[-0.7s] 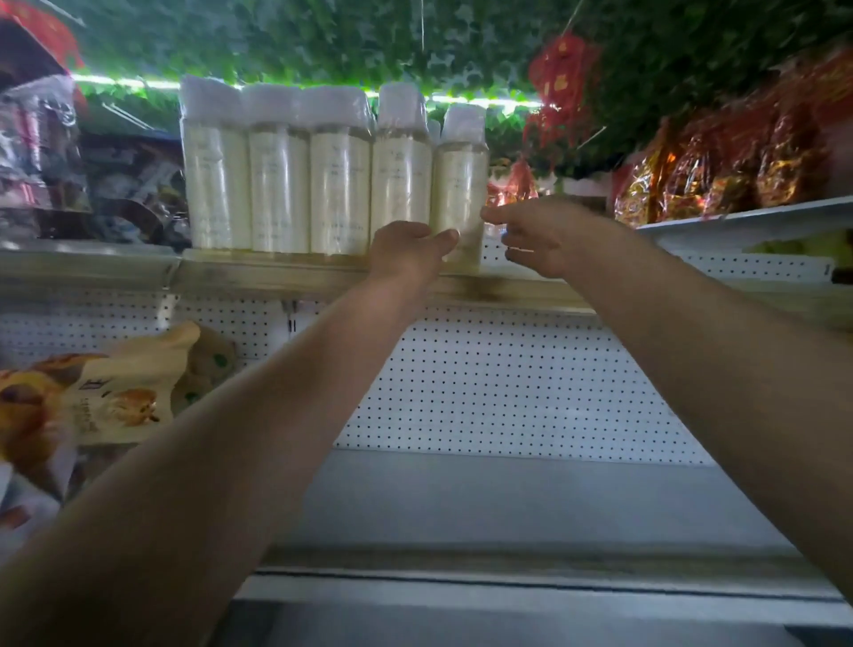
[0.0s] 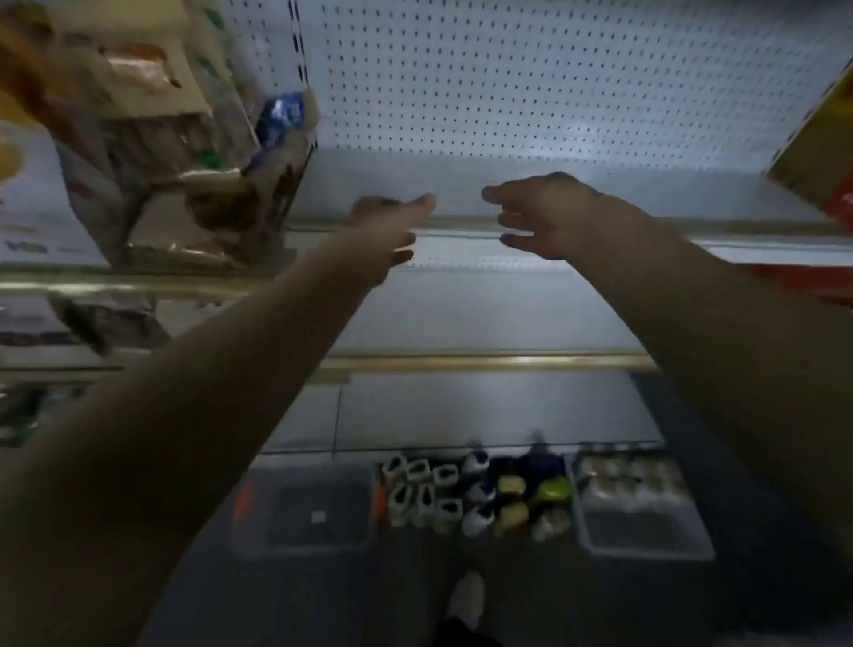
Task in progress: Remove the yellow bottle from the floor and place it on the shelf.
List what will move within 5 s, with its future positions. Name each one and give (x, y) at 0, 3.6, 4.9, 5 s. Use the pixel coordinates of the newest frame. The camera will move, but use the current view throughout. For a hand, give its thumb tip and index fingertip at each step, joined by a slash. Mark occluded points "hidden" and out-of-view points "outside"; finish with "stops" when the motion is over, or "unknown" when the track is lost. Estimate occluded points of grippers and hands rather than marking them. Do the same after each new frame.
pale yellow bottle with white cap: (424, 506) (424, 527) (430, 472) (431, 457)
pale yellow bottle with white cap: (448, 515) (453, 530) (461, 470) (463, 457)
left hand: (438, 194)/(420, 212) (434, 539)/(420, 529) (436, 471)/(429, 470) (437, 455)/(432, 456)
right hand: (476, 196)/(490, 197) (444, 546)/(453, 527) (456, 469)/(458, 468) (460, 458)/(459, 455)

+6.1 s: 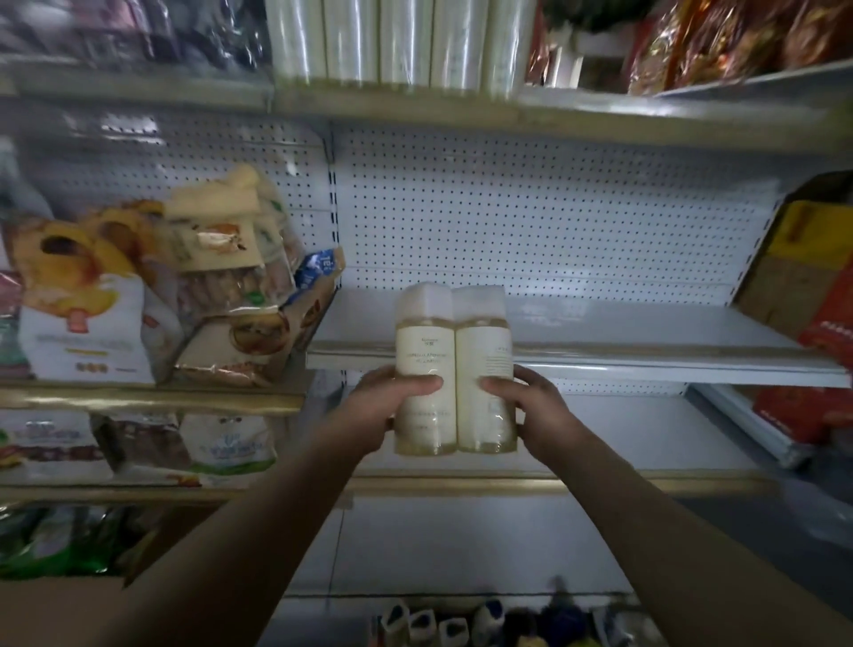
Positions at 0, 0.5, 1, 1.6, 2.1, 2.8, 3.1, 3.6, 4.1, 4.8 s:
pale yellow bottle with white cap: (425, 371) (406, 286) (421, 224) (484, 161) (548, 68) outside outside (545, 4) (544, 5) outside
pale yellow bottle with white cap: (485, 370) (479, 280) (500, 237) (559, 182) (606, 100) outside (613, 10) (575, 31) (573, 27) (566, 28)
left hand: (440, 385)/(432, 372) (427, 297)/(418, 297) (450, 233)/(433, 239) (507, 168)/(490, 182) (571, 72)/(539, 78) outside (585, 6)/(565, 7) (564, 17)/(533, 23) (564, 14)/(533, 24) (540, 63)/(496, 54)
right hand: (477, 388)/(486, 368) (496, 282)/(475, 288) (467, 259)/(486, 259) (531, 211)/(543, 204) (586, 128)/(598, 118) (603, 27)/(605, 9) (600, 40)/(599, 21) (562, 60)/(558, 49) (552, 52)/(554, 48) (537, 60)/(552, 51)

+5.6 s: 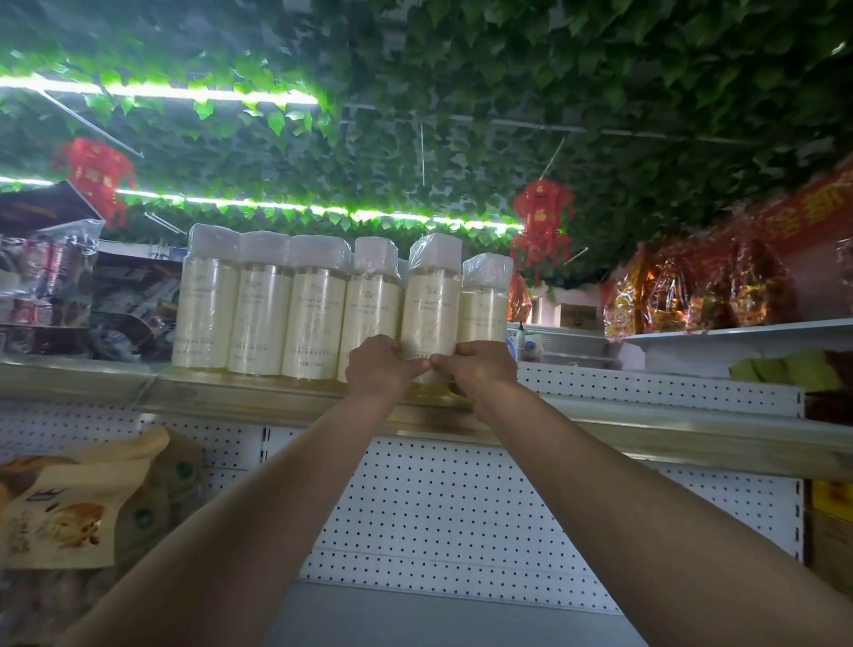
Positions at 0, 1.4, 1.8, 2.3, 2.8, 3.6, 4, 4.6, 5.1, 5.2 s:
pale yellow bottle with white cap: (431, 310) (406, 329) stops
left hand: (430, 360)/(403, 354) (390, 395)/(356, 386) (307, 550)/(297, 553) outside outside outside outside outside outside outside
right hand: (428, 359)/(440, 360) (422, 388)/(460, 383) (365, 545)/(409, 540) outside outside outside outside outside outside outside

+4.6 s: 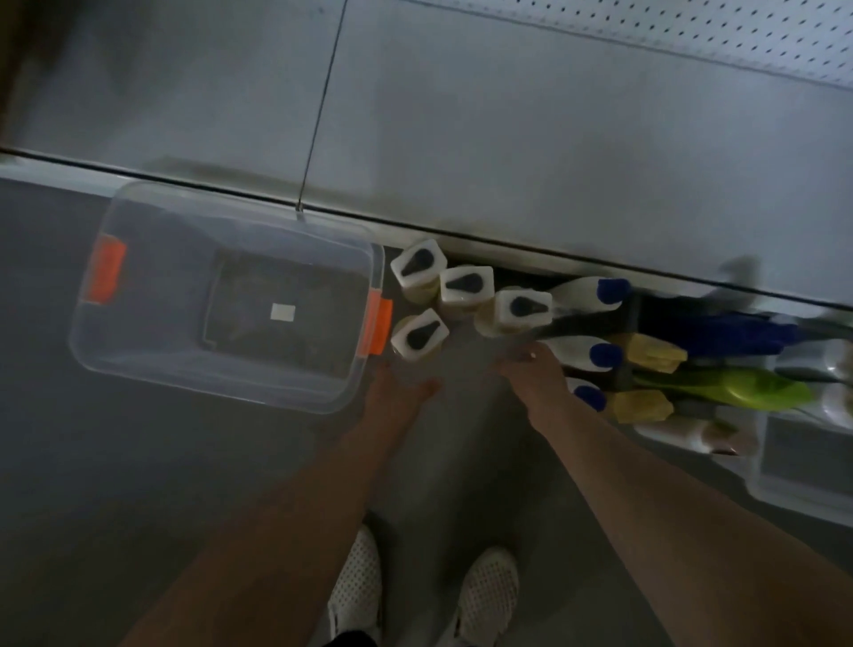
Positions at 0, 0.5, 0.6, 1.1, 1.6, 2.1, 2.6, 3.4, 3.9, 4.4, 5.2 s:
pale yellow bottle with white cap: (420, 339) (418, 341) (418, 339) (425, 334) (430, 402) hidden hidden hidden hidden hidden hidden
pale yellow bottle with white cap: (517, 312) (520, 312) (521, 311) (512, 328) (559, 404) hidden hidden hidden hidden hidden hidden
left hand: (444, 378)/(398, 348) (436, 372)/(407, 332) (434, 369)/(407, 331) (447, 360)/(420, 330) (454, 431)/(424, 374) unknown
right hand: (499, 364)/(512, 348) (497, 338)/(516, 324) (492, 330)/(508, 328) (479, 344)/(518, 321) (531, 410)/(555, 361) unknown

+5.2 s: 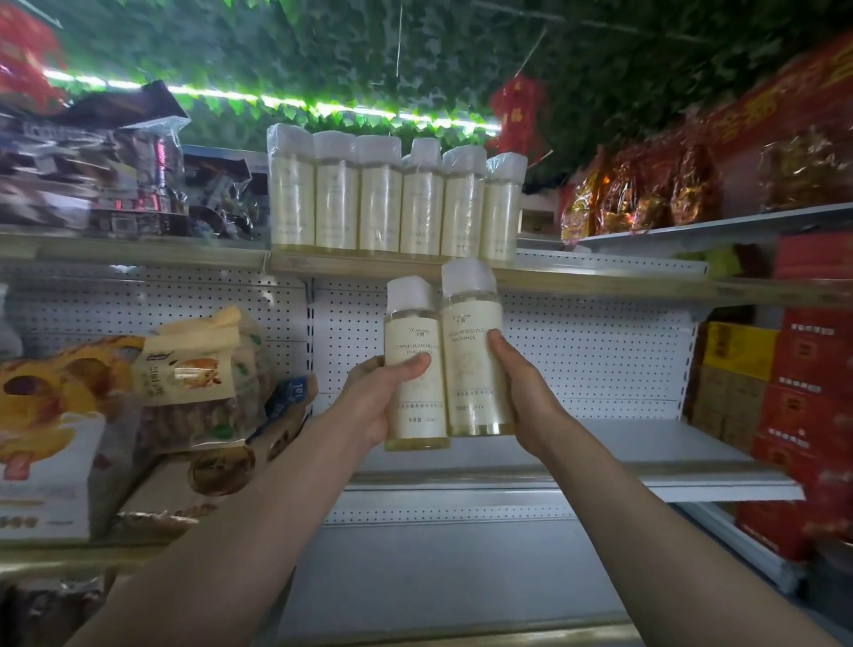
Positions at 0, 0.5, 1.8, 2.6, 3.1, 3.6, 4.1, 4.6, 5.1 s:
pale yellow bottle with white cap: (414, 364) (487, 299) (525, 231) (518, 224) (520, 214) (520, 203) (514, 193) (511, 196) (507, 200)
pale yellow bottle with white cap: (476, 350) (540, 292) (557, 201) (544, 215) (554, 205) stops
left hand: (434, 368)/(421, 362) (510, 303)/(491, 300) (546, 234)/(526, 231) (537, 226)/(520, 226) (543, 214)/(523, 216) (538, 232)/(505, 210) (524, 221)/(502, 215) (518, 236)/(488, 215) (511, 232)/(482, 215)
right hand: (485, 333)/(461, 347) (531, 305)/(534, 298) (556, 210)/(552, 203) (540, 225)/(536, 223) (531, 245)/(523, 245) (512, 253)/(523, 235) (512, 241)/(520, 227) stops

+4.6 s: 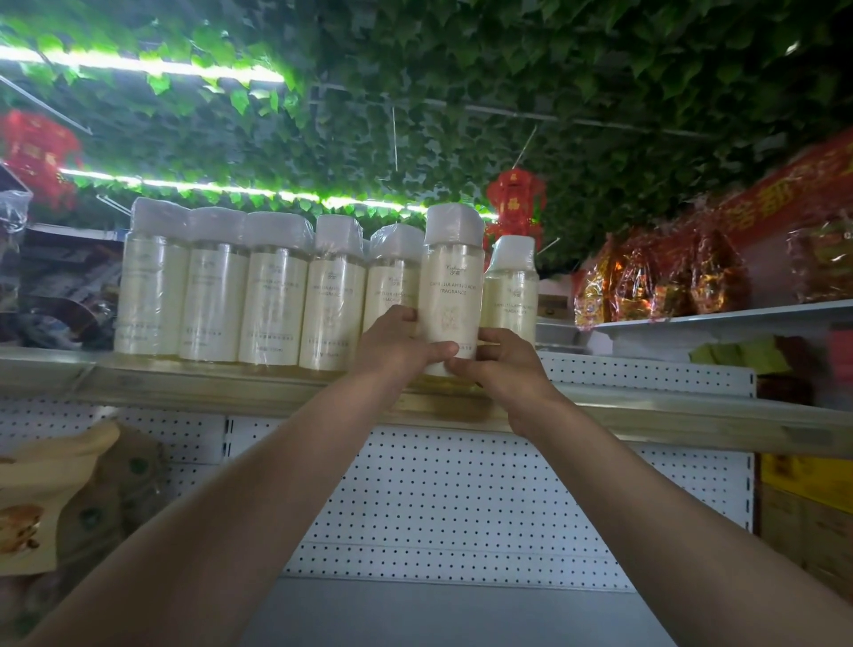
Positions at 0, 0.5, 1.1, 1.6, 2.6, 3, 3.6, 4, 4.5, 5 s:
pale yellow bottle with white cap: (450, 291) (448, 296) (450, 300) (449, 304) (452, 307) (452, 308) (451, 308) (451, 308) (451, 308) hidden
left hand: (458, 349)/(421, 315) (451, 341)/(414, 315) (454, 344)/(423, 340) (456, 351)/(421, 348) (460, 369)/(426, 341) (460, 369)/(427, 347) (453, 370)/(418, 347) (433, 428)/(408, 420) outside outside
right hand: (443, 364)/(468, 333) (445, 357)/(472, 333) (446, 354)/(461, 359) (460, 363)/(472, 352) (492, 360)/(512, 352) (486, 362)/(508, 355) (513, 352)/(533, 337) (473, 427)/(489, 421) outside outside

